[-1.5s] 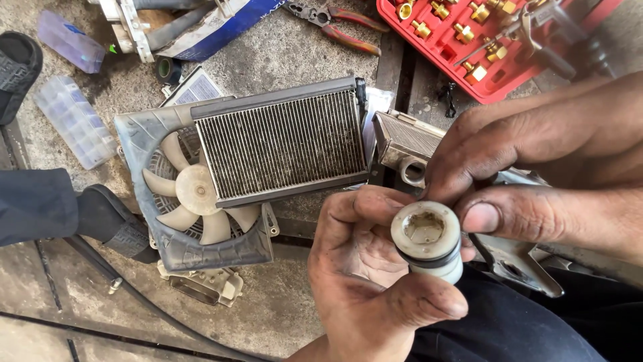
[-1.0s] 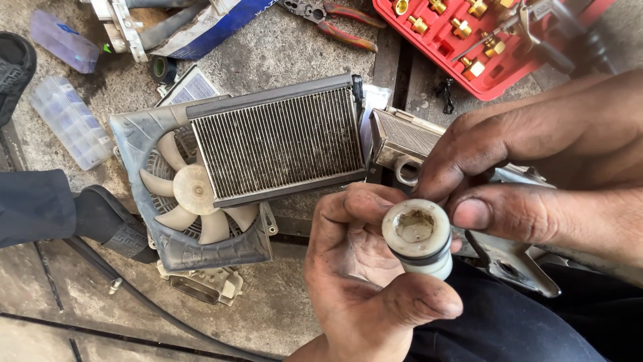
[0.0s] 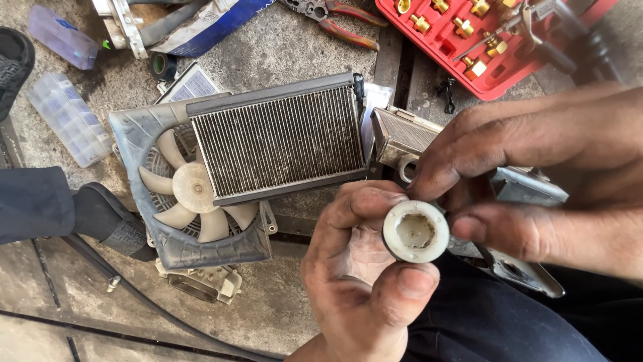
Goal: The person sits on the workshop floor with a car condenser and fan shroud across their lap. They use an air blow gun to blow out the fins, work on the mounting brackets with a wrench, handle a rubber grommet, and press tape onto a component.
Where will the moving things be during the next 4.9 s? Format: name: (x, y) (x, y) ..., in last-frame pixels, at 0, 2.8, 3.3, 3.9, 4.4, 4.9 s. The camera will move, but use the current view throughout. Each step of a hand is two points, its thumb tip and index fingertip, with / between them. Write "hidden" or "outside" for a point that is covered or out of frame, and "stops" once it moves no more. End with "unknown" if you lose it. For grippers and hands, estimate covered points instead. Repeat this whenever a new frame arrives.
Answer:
white plastic plug with black O-rings: (415, 232) (250, 153) (250, 153) hidden hidden hidden
roll of black electrical tape: (163, 66) (163, 66) (129, 52) (493, 131) (556, 100) (443, 93)
left hand: (421, 279)/(386, 201) (162, 102)/(172, 109) (153, 63)/(145, 55) (487, 219)/(434, 96) (476, 160)/(458, 120) (380, 116)/(360, 112)

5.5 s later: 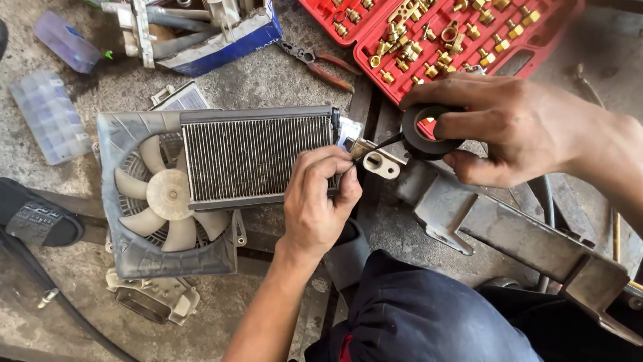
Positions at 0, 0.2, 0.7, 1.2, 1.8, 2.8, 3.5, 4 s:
roll of black electrical tape: (432, 130) (437, 131) (435, 155) (397, 183) (364, 201) (369, 117) (423, 169) (437, 172)
left hand: (355, 166)/(344, 163) (363, 169)/(351, 165) (381, 161)/(360, 159) (392, 194)/(356, 148) (392, 186)/(360, 155) (393, 169)/(367, 142) (366, 155)/(361, 135) (386, 184)/(392, 152)
right hand: (456, 159)/(440, 137) (463, 164)/(445, 141) (454, 188)/(445, 162) (396, 214)/(421, 187) (378, 247)/(366, 209) (395, 154)/(379, 117) (436, 209)/(417, 171) (424, 213)/(408, 148)

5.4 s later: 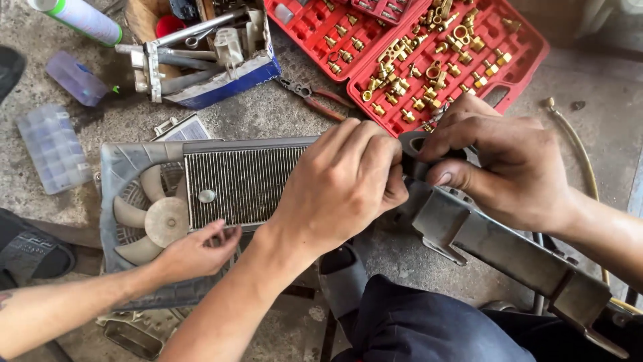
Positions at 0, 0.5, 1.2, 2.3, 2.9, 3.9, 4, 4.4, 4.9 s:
roll of black electrical tape: (424, 151) (422, 151) (385, 170) (406, 140) (440, 115) (398, 151) (396, 151) (390, 146) hidden
left hand: (401, 165)/(386, 150) (383, 148)/(369, 143) (365, 184)/(362, 169) (377, 203)/(389, 177) (391, 215)/(389, 166) (360, 204)/(357, 213) (364, 199)/(360, 208) (370, 197)/(383, 180) (373, 216)/(380, 191)
right hand: (433, 183)/(430, 153) (437, 191)/(401, 103) (404, 189)/(388, 154) (389, 163)/(391, 141) (468, 89)/(461, 103) (382, 180)/(384, 137) (381, 179)/(382, 137) (384, 156)/(374, 138) (427, 116)/(440, 91)

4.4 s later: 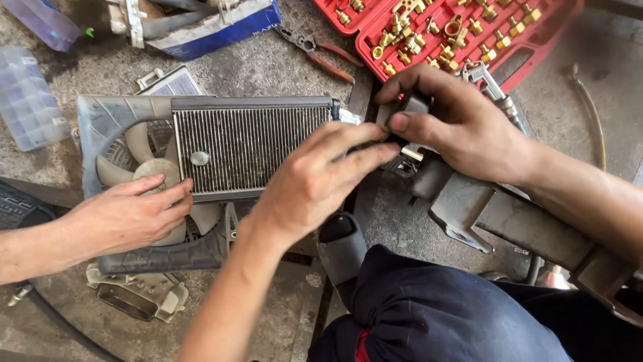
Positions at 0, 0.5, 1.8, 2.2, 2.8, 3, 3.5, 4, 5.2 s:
roll of black electrical tape: (404, 113) hidden (600, 135) (456, 150) (436, 153) (427, 141) (398, 129) (305, 200) (443, 225)
car condenser with metal mounting brackets: (507, 219) (507, 219) (507, 219) (507, 219) (507, 219) (507, 219) (507, 219) (507, 219) (433, 182)
left hand: (377, 170)/(394, 152) (379, 191)/(389, 163) (520, 169)/(518, 118) (401, 168)/(381, 163) (348, 181)/(336, 180) (361, 165)/(354, 154) (368, 165)/(375, 150) (379, 169)/(396, 142) (386, 183)/(400, 156)
right hand: (397, 124)/(386, 102) (444, 79)/(461, 50) (603, 232)/(604, 154) (453, 242)/(458, 163) (435, 201)/(461, 158) (424, 190)/(429, 147) (398, 161)/(403, 132) (319, 239)/(319, 199) (413, 262)/(444, 231)

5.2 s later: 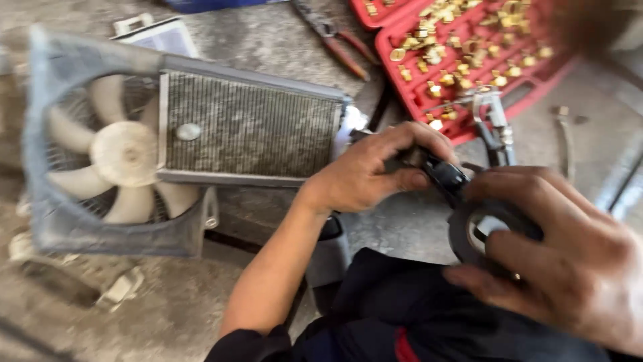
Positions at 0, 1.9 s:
roll of black electrical tape: (492, 239) outside
car condenser with metal mounting brackets: (447, 186) (586, 221)
left hand: (429, 186)/(441, 159) (564, 269)/(615, 223)
right hand: (453, 274)/(492, 245) outside/(639, 293)

